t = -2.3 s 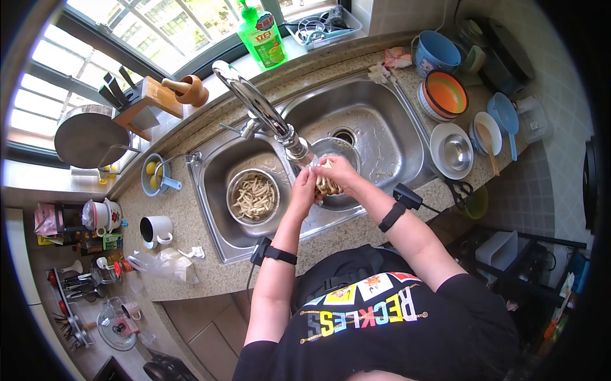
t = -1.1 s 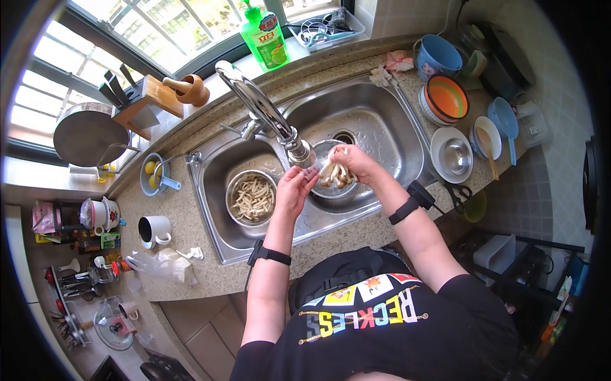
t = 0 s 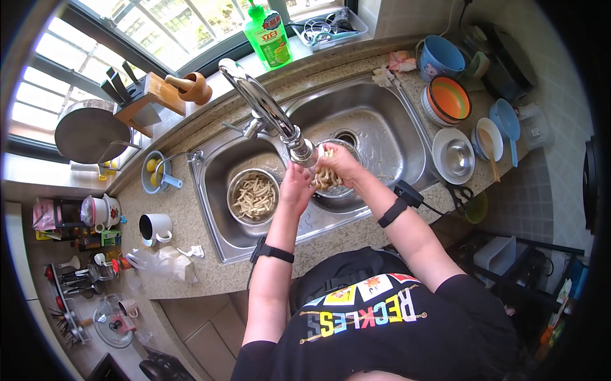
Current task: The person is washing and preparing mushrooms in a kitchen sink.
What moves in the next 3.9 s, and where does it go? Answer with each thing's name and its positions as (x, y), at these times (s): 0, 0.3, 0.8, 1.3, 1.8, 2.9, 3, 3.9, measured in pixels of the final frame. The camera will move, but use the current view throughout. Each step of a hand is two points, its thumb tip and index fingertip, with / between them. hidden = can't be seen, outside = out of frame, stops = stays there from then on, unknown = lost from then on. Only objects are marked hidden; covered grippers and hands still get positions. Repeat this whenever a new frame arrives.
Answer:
bunch of pale mushrooms: (327, 175) (351, 164) (322, 178) (325, 177) hidden (290, 185) (270, 192) hidden
left hand: (291, 158)/(310, 152) (305, 135)/(318, 138) (308, 147)/(319, 143) (316, 145)/(330, 144) (312, 154)/(321, 150) (290, 172)/(286, 165) (271, 180)/(264, 174) (311, 173)/(314, 167)
right hand: (318, 159)/(317, 151) (345, 145)/(348, 140) (304, 160)/(303, 156) (328, 133)/(322, 139) (309, 152)/(314, 139) (315, 155)/(312, 138) (311, 159)/(310, 139) (347, 178)/(349, 181)

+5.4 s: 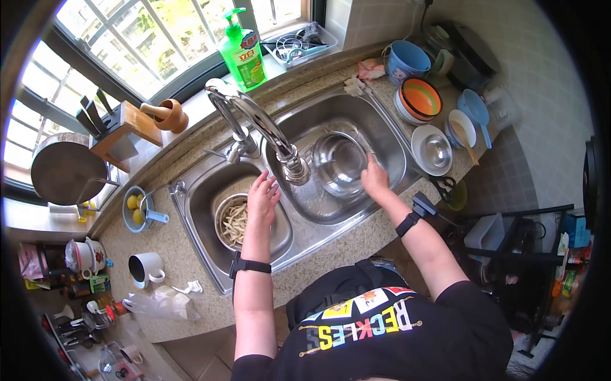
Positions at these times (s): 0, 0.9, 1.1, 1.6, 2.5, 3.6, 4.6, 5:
stainless steel bowl: (340, 166) (324, 191) stops
left hand: (269, 178)/(267, 169) (283, 175)/(277, 170) (248, 178)/(232, 182) (239, 149)/(225, 151) (259, 169)/(237, 169) (272, 175)/(254, 170) (272, 174)/(258, 168) (273, 175)/(260, 169)
right hand: (366, 170)/(368, 157) (345, 194)/(364, 182) (344, 198)/(359, 182) (347, 155)/(347, 153) (335, 159)/(334, 160) (340, 151)/(339, 149) (335, 160)/(330, 160) (336, 161)/(329, 159)

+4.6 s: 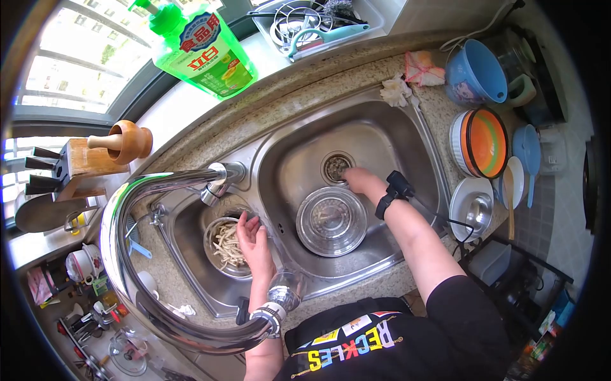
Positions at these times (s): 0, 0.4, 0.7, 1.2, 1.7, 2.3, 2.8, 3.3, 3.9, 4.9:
metal drain strainer basket: (336, 168) (337, 168) (336, 168) (338, 161) (360, 178) (388, 208) (395, 237) (377, 256) (460, 298) (486, 210)
left hand: (262, 226)/(245, 211) (264, 226)/(249, 211) (264, 227)/(250, 211) (264, 232)/(254, 217) (302, 263)/(298, 249) (317, 280)/(315, 265) (336, 279)/(337, 260) (330, 257)/(337, 243) (447, 263)/(459, 254) (493, 211)/(489, 207)
right hand: (351, 181)/(345, 177) (352, 182)/(343, 176) (350, 181)/(342, 175) (348, 172)/(346, 168) (367, 195)/(370, 191) (395, 225)/(395, 225) (397, 256)/(398, 254) (383, 276)/(381, 271) (462, 312)/(464, 312) (490, 214)/(489, 213)

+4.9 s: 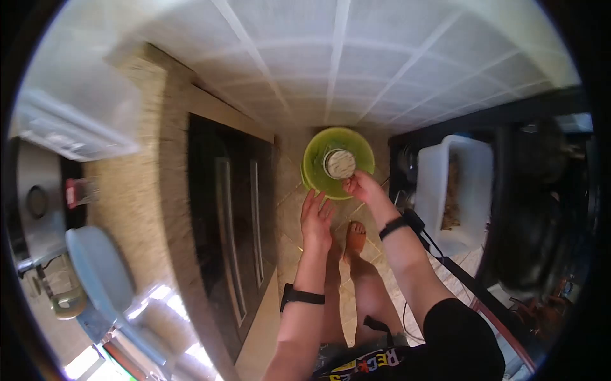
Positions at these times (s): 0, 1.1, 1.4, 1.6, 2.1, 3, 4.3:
metal drain strainer basket: (339, 164) (364, 182) (364, 184) (364, 185) (335, 185) hidden outside
left hand: (314, 198)/(311, 189) (324, 209)/(328, 204) (327, 210)/(331, 204) (326, 212)/(330, 206) (299, 246)/(297, 229) unknown
right hand: (351, 156)/(347, 162) (374, 177)/(370, 178) (378, 180)/(372, 181) (378, 182)/(373, 184) (358, 180)/(353, 186) unknown

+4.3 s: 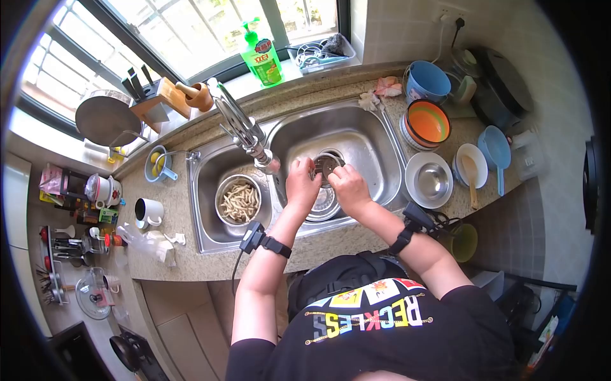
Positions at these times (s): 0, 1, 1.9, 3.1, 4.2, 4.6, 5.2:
metal drain strainer basket: (327, 168) (329, 161) (328, 157) (296, 181) (307, 183) (302, 176) (307, 184)
left hand: (318, 172)/(314, 167) (325, 165)/(313, 164) (305, 181)/(302, 177) (232, 143)/(226, 132) (280, 161)/(274, 145) (310, 177)/(298, 160) (300, 175)/(300, 165)
right hand: (336, 181)/(335, 180) (334, 172)/(334, 172) (337, 166)/(334, 165) (306, 190)/(304, 190) (315, 177)/(315, 181) (314, 172)/(311, 177) (321, 176)/(320, 181)

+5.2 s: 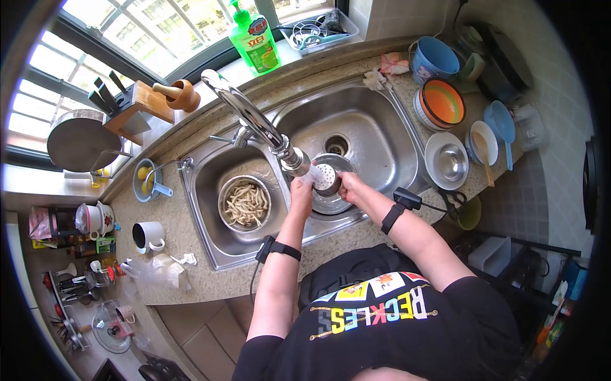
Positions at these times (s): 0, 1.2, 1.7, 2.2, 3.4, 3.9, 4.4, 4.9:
metal drain strainer basket: (325, 179) (325, 177) (321, 176) (310, 175) (335, 181) (299, 228) (299, 243) hidden
left hand: (318, 172)/(315, 160) (322, 169)/(309, 170) (320, 170)/(312, 166) (299, 186)/(290, 170) (264, 175)/(256, 167) (268, 225)/(268, 217) (289, 231)/(288, 219) (341, 200)/(337, 184)
right hand: (337, 167)/(337, 174) (327, 165)/(327, 173) (322, 169)/(326, 173) (320, 163)/(320, 165) (348, 168)/(348, 177) (311, 237)/(311, 231) (318, 208)/(313, 206) (363, 211)/(363, 195)

